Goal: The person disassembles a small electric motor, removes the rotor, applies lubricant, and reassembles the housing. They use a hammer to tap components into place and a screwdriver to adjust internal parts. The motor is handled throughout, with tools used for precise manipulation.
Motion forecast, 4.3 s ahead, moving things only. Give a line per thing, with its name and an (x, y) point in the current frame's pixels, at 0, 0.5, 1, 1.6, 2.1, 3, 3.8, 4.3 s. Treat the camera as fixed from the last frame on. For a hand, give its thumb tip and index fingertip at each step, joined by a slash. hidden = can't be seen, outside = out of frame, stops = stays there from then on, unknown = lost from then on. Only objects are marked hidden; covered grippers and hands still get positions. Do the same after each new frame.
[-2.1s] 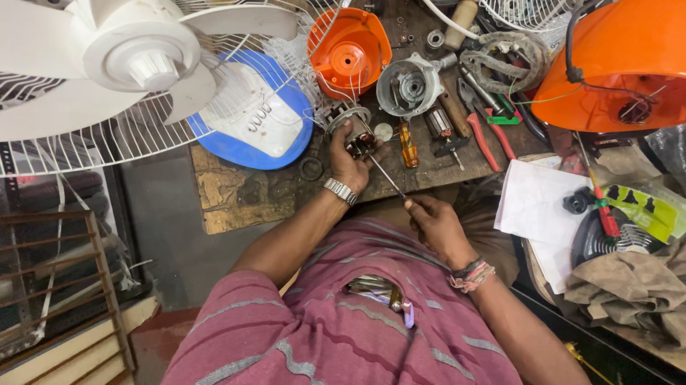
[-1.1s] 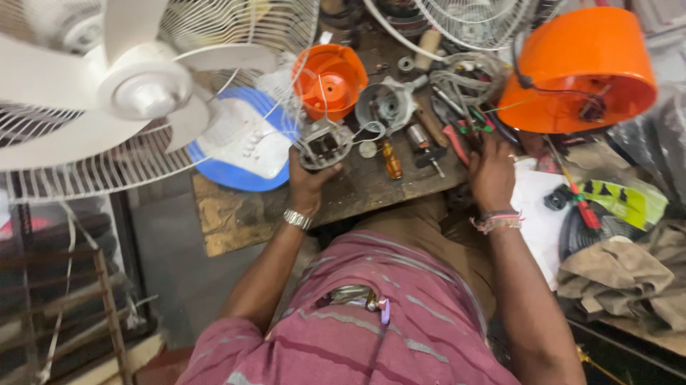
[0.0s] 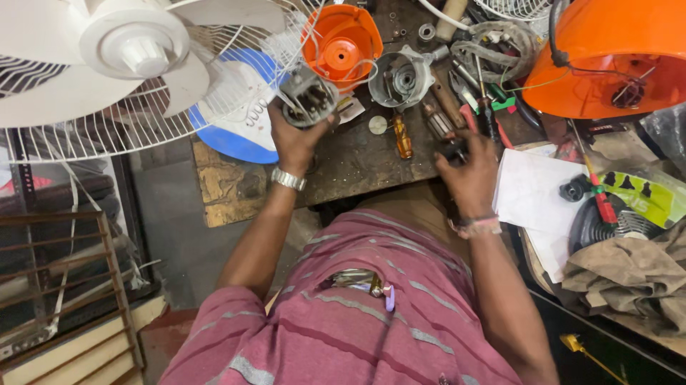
metal motor stator housing with white wires: (309, 101) (365, 145) (435, 125) (417, 132) (398, 131) stops
motor rotor with black fan wheel: (445, 134) (471, 181) (496, 195) (471, 200) (451, 204) (441, 199) (433, 171) (415, 145)
left hand: (332, 117)/(287, 92) (376, 168)/(348, 128) (441, 154)/(412, 101) (424, 163)/(401, 110) (350, 166)/(343, 158) (352, 175)/(348, 163) (345, 99)/(352, 98) (375, 88)/(374, 94)
right hand: (439, 158)/(456, 136) (467, 202)/(492, 187) (487, 220)/(517, 208) (465, 229)/(493, 212) (452, 233)/(476, 211) (444, 229)/(466, 204) (440, 205)/(465, 170) (419, 181)/(445, 151)

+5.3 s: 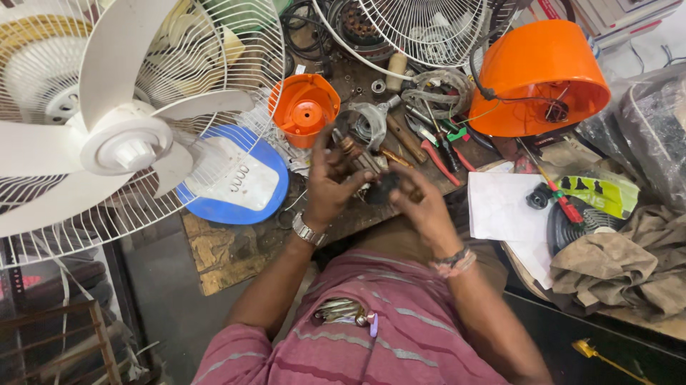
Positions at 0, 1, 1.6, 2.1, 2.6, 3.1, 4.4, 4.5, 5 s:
motor rotor with black fan wheel: (362, 166) (322, 173) (320, 171) (336, 151) (350, 149) stops
cream oil bottle with red nozzle: (396, 72) (401, 66) (402, 77) (448, 135) (423, 137) (411, 139) stops
left hand: (367, 175)/(330, 125) (329, 184)/(296, 140) (330, 182)/(301, 137) (350, 163)/(329, 119) (367, 166)/(342, 118) (366, 166)/(337, 117) stops
right hand: (390, 197)/(390, 169) (374, 83)/(387, 72) (391, 95)/(402, 85) (459, 147)/(460, 124) (415, 152)/(444, 117) (406, 153)/(430, 118) (405, 152)/(431, 118) (405, 153)/(429, 119) (409, 153)/(437, 119)

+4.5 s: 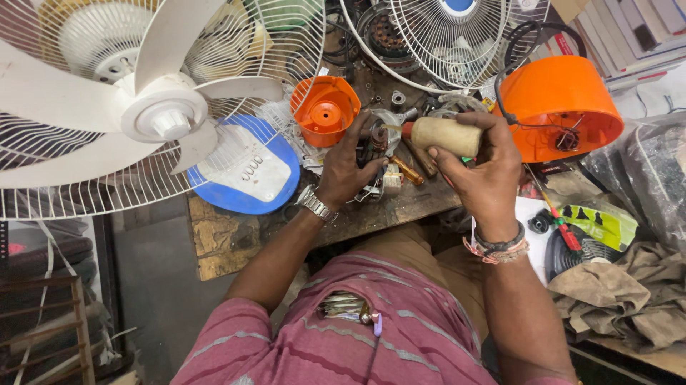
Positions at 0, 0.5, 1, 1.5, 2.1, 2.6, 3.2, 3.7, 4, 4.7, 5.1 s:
metal motor stator housing with white wires: (379, 181) (379, 181) (379, 181) (379, 181) (379, 181) (379, 181) (379, 177) (371, 164) (391, 94) (431, 87) (437, 94)
motor rotor with black fan wheel: (374, 144) (376, 143) (352, 141) (350, 137) (410, 158) (428, 148) (456, 151) (455, 168) (444, 173) (421, 143) (420, 144)
cream oil bottle with red nozzle: (443, 136) (446, 136) (537, 166) (509, 167) (503, 176) stops
left hand: (386, 163)/(365, 109) (388, 163)/(365, 109) (370, 150)/(339, 97) (368, 150)/(332, 94) (410, 177)/(397, 94) (398, 186)/(382, 145) (389, 203)/(350, 156) (381, 188)/(361, 134) (397, 124)/(381, 28) (435, 95)/outside (435, 113)/outside
right hand: (433, 151)/(462, 120) (436, 152)/(468, 121) (531, 176)/(568, 168) (502, 176)/(531, 160) (436, 187)/(410, 148) (450, 186)/(424, 150) (476, 190)/(448, 157) (477, 205)/(453, 168) (465, 208)/(445, 175) (445, 177)/(429, 149) (442, 172)/(425, 140)

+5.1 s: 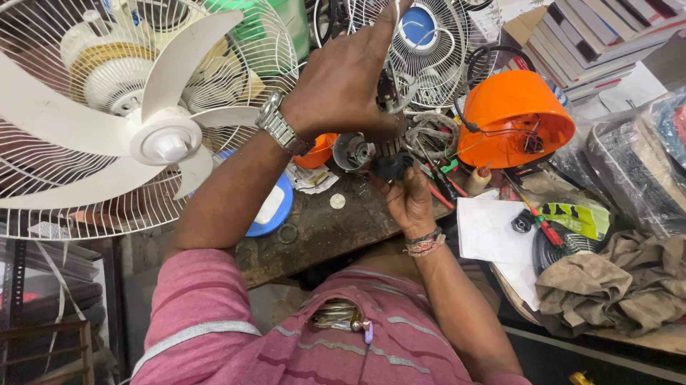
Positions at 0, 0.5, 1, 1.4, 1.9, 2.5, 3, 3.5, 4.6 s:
metal motor stator housing with white wires: (388, 102) (380, 102) (384, 105) (387, 105) (362, 111) (359, 124) (356, 115) (362, 122) (343, 128)
motor rotor with black fan wheel: (389, 150) (385, 151) (383, 147) (386, 144) (373, 152) (369, 162) (368, 155) (372, 161) (358, 151)
left hand: (390, 118)/outside (384, 120)/outside (387, 131)/outside (395, 134)/(402, 25) (361, 151)/(362, 107) (362, 159)/(368, 118) (360, 142)/(365, 113) (366, 158)/(372, 118) (328, 126)/(365, 125)
right hand: (410, 170)/(394, 147) (415, 170)/(385, 152) (410, 168)/(389, 142) (410, 164)/(394, 142) (396, 167)/(378, 147) (392, 183)/(380, 149) (390, 174)/(380, 154) (394, 179)/(376, 156) (370, 177)/(374, 152)

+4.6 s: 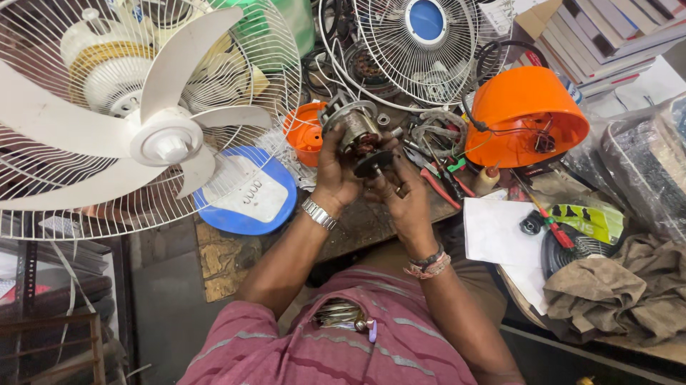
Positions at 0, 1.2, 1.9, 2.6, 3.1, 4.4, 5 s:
metal motor stator housing with white wires: (352, 126) (361, 161) (345, 149) (360, 134) (361, 132) (374, 146) (374, 145)
motor rotor with black fan wheel: (367, 150) (356, 191) (355, 172) (380, 160) (379, 159) (389, 177) (390, 176)
left hand: (336, 124)/(374, 122) (341, 168)/(375, 158) (331, 149)/(358, 141) (359, 145)/(377, 137) (367, 144)/(374, 133) (376, 167)/(367, 132) (370, 162)/(372, 139)
right hand: (380, 178)/(384, 151) (427, 135)/(424, 137) (506, 123)/(521, 104) (373, 180)/(403, 148) (377, 179)/(400, 147) (385, 194)/(391, 173) (427, 170)/(379, 181)

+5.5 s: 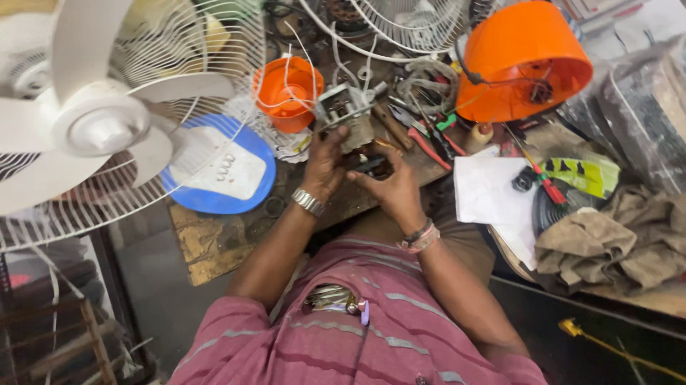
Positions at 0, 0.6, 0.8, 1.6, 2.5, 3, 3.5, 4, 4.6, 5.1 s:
metal motor stator housing with white wires: (346, 118) (348, 120) (350, 117) (353, 127) (353, 127) (351, 127) (350, 125) (357, 132) (352, 130) (336, 123)
motor rotor with black fan wheel: (362, 153) (364, 152) (366, 150) (376, 156) (376, 157) (373, 158) (371, 157) (374, 166) (374, 161) (355, 151)
left hand: (345, 128)/(341, 110) (348, 131)/(341, 108) (345, 130)/(342, 107) (355, 149)/(345, 110) (352, 143)/(348, 117) (348, 145)/(347, 117) (348, 141)/(345, 115) (357, 156)/(350, 119) (350, 148)/(349, 118) (320, 127)/(339, 120)
right hand: (351, 177)/(377, 142) (376, 158)/(367, 156) (373, 160)/(368, 156) (403, 164)/(376, 157) (362, 183)/(388, 149) (355, 179)/(399, 137) (360, 183)/(401, 137) (410, 158)/(362, 170) (392, 172)/(386, 155) (402, 167)/(418, 151)

